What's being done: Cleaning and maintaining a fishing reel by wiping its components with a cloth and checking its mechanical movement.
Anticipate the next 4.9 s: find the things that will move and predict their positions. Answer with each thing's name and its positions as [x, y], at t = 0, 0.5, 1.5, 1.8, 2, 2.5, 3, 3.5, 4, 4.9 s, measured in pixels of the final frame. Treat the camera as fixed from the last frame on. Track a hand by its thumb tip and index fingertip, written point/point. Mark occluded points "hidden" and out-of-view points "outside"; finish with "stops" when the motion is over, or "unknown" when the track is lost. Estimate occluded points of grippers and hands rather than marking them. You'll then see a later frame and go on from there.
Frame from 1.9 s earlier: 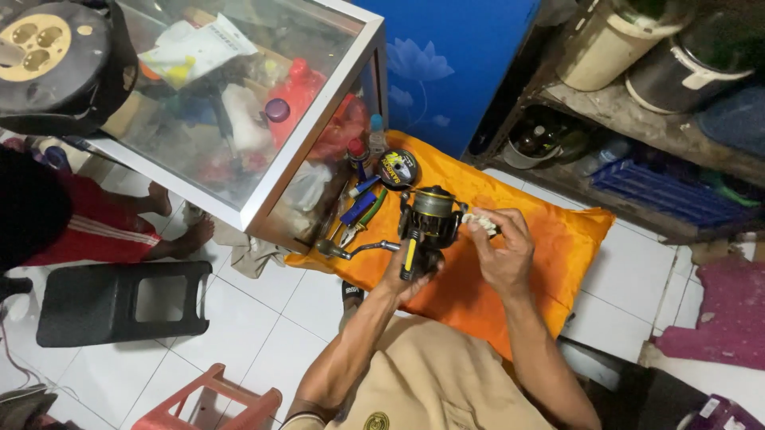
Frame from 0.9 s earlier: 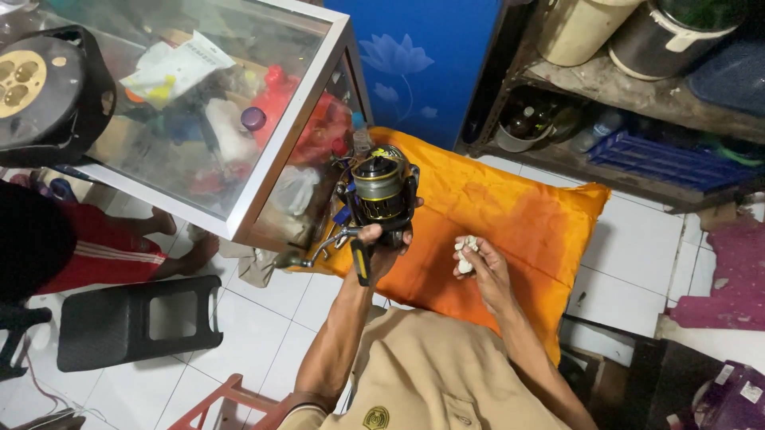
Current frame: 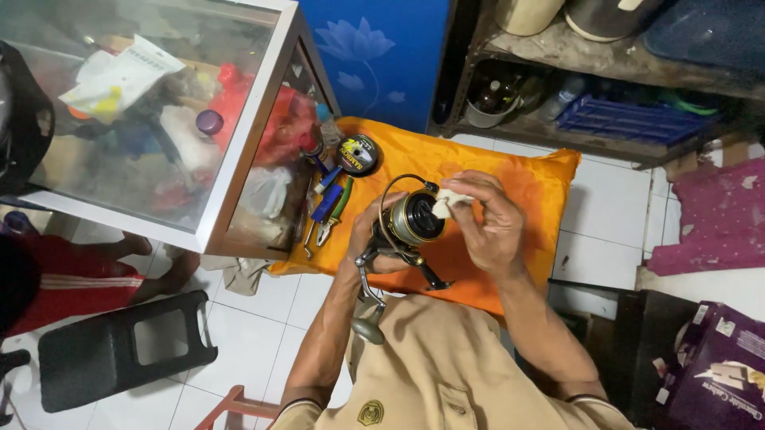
black and gold spinning fishing reel: [404, 225] [416, 224] [435, 225] [432, 217] [432, 218] [425, 210] [423, 204] [419, 205] [408, 221] [401, 241]
crumpled white wiping cloth: [448, 202] [453, 210] [475, 209] [492, 216] [490, 221] [488, 219] [476, 217] [483, 232] [478, 201] [448, 208]
left hand: [421, 264]/[403, 198] [432, 259]/[416, 199] [447, 257]/[437, 198] [441, 252]/[426, 191] [442, 253]/[426, 193] [435, 245]/[422, 190] [436, 233]/[424, 189] [432, 231]/[419, 199] [422, 253]/[408, 214] [411, 267]/[406, 231]
right hand: [449, 201]/[450, 182] [448, 229]/[452, 195] [474, 209]/[475, 197] [495, 213]/[494, 206] [496, 218]/[492, 211] [500, 218]/[492, 206] [479, 217]/[476, 203] [499, 205]/[481, 216] [456, 193]/[452, 183] [424, 207]/[422, 196]

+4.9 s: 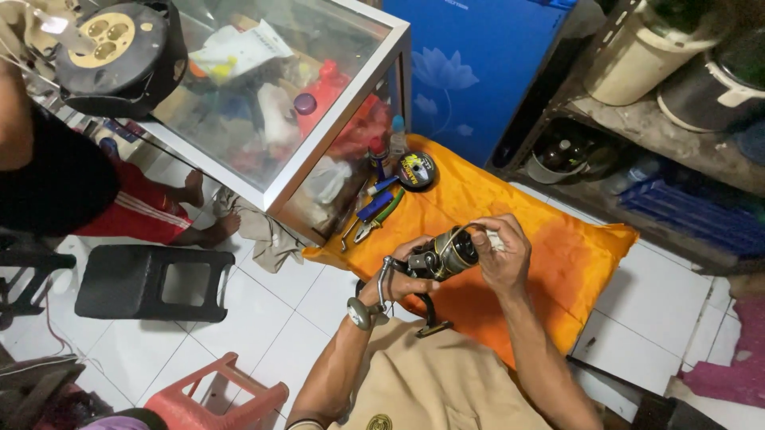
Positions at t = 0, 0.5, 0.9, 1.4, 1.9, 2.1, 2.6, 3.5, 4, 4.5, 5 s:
black and gold spinning fishing reel: [439, 258] [422, 235] [448, 262] [458, 257] [460, 284] [472, 281] [465, 255] [469, 181] [480, 206] [491, 212] [526, 201]
crumpled white wiping cloth: [494, 240] [492, 282] [522, 272] [519, 264] [533, 243] [520, 258] [528, 259] [513, 250] [505, 250] [514, 250] [547, 234]
left hand: [442, 286]/[446, 251] [430, 260]/[430, 244] [451, 294]/[458, 262] [463, 293]/[474, 267] [453, 317]/[478, 284] [461, 307]/[484, 279] [461, 283]/[478, 252] [475, 182]/[487, 185] [484, 222]/[483, 226] [482, 234]/[485, 236] [484, 234]/[482, 228]
right hand: [471, 232]/[472, 222] [462, 275]/[474, 265] [488, 264]/[502, 249] [487, 306]/[510, 241] [513, 227]/[508, 219] [532, 240]/[489, 242] [507, 251]/[516, 230] [500, 248]/[516, 221] [492, 239]/[489, 220] [492, 233]/[490, 219] [532, 215]/[532, 202]

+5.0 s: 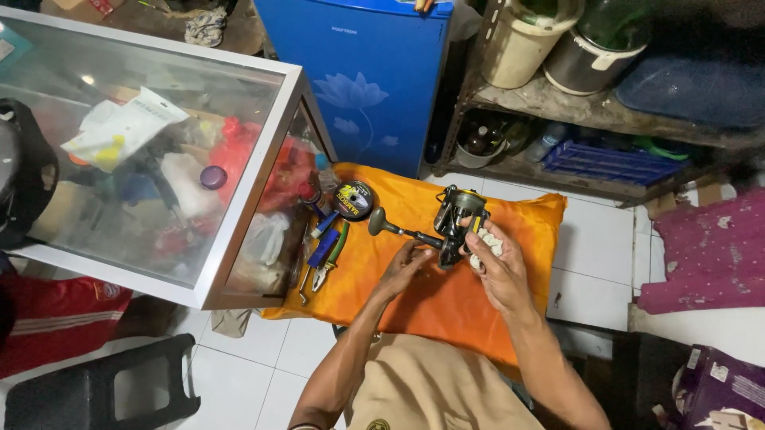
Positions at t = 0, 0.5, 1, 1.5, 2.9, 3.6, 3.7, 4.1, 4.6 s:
black and gold spinning fishing reel: [458, 221] [452, 184] [439, 182] [430, 239] [395, 276] [371, 261] [375, 258] [391, 261] [385, 266]
crumpled white wiping cloth: [485, 247] [476, 202] [460, 203] [452, 273] [430, 303] [419, 275] [429, 282] [417, 309] [396, 332]
left hand: [431, 252]/[429, 243] [425, 240]/[415, 232] [431, 243]/[419, 235] [428, 242]/[426, 235] [393, 275]/[389, 269] [373, 260]/[372, 267] [379, 268]/[377, 266] [390, 278]/[386, 273] [377, 280]/[379, 278]
right hand: [467, 234]/[464, 219] [458, 191]/[452, 179] [448, 187]/[440, 183] [439, 251]/[430, 260] [410, 307]/[400, 286] [415, 278]/[400, 251] [422, 281]/[408, 260] [407, 316]/[389, 301] [387, 340]/[371, 324]

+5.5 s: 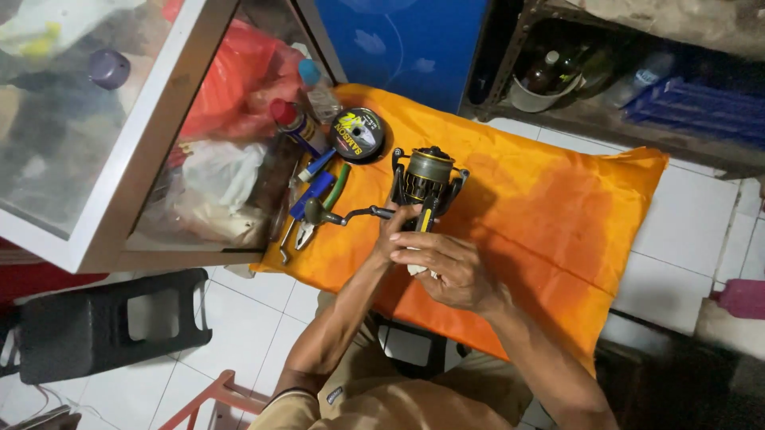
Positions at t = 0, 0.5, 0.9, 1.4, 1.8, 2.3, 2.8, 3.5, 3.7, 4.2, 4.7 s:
black and gold spinning fishing reel: [424, 189] [423, 187] [425, 198] [419, 194] [421, 198] [451, 178] [467, 203] [498, 218] [496, 219] stops
crumpled white wiping cloth: [420, 266] [456, 263] [461, 274] [439, 298] [468, 239] [484, 220] [500, 230] [530, 234] [524, 234] stops
left hand: [426, 226]/[428, 214] [418, 199]/[418, 185] [427, 207]/[415, 192] [419, 225]/[417, 216] [423, 207]/[413, 191] [447, 177]/[445, 159] [478, 218]/[464, 178] [479, 267]/[478, 239] [478, 269]/[472, 242] [440, 297]/[447, 284] [317, 289]/[298, 297]
right hand: [417, 273]/[393, 259] [452, 269]/[432, 244] [457, 268]/[442, 243] [414, 307]/[389, 316] [436, 240]/[443, 211] [452, 217]/[450, 194] [474, 216]/[468, 207] [504, 218]/[503, 211] [496, 220]/[496, 212] [494, 219]/[492, 208] [493, 219]/[490, 207]

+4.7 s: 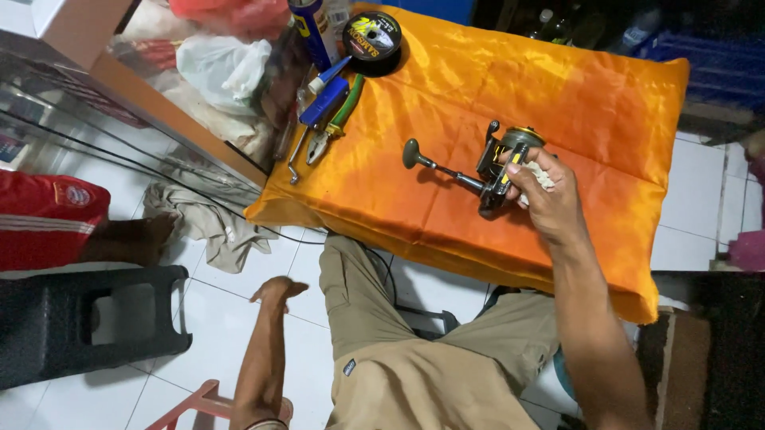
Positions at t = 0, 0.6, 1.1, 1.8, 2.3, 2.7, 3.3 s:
crumpled white wiping cloth: [537, 179] [533, 184] [537, 198] [545, 183] [487, 191] [503, 191] [497, 196]
left hand: [306, 287]/[286, 298] [447, 252]/[420, 266] [508, 210]/[512, 186] [511, 190]/[509, 181] [511, 189]/[511, 171] [523, 199]/[516, 178] [520, 200]/[512, 189]
right hand: [506, 164]/[501, 155] [484, 177]/[491, 174] [510, 178]/[501, 184] [511, 173]/[544, 147] [481, 197]/[481, 165] [499, 188]/[481, 171] [493, 197]/[479, 179]

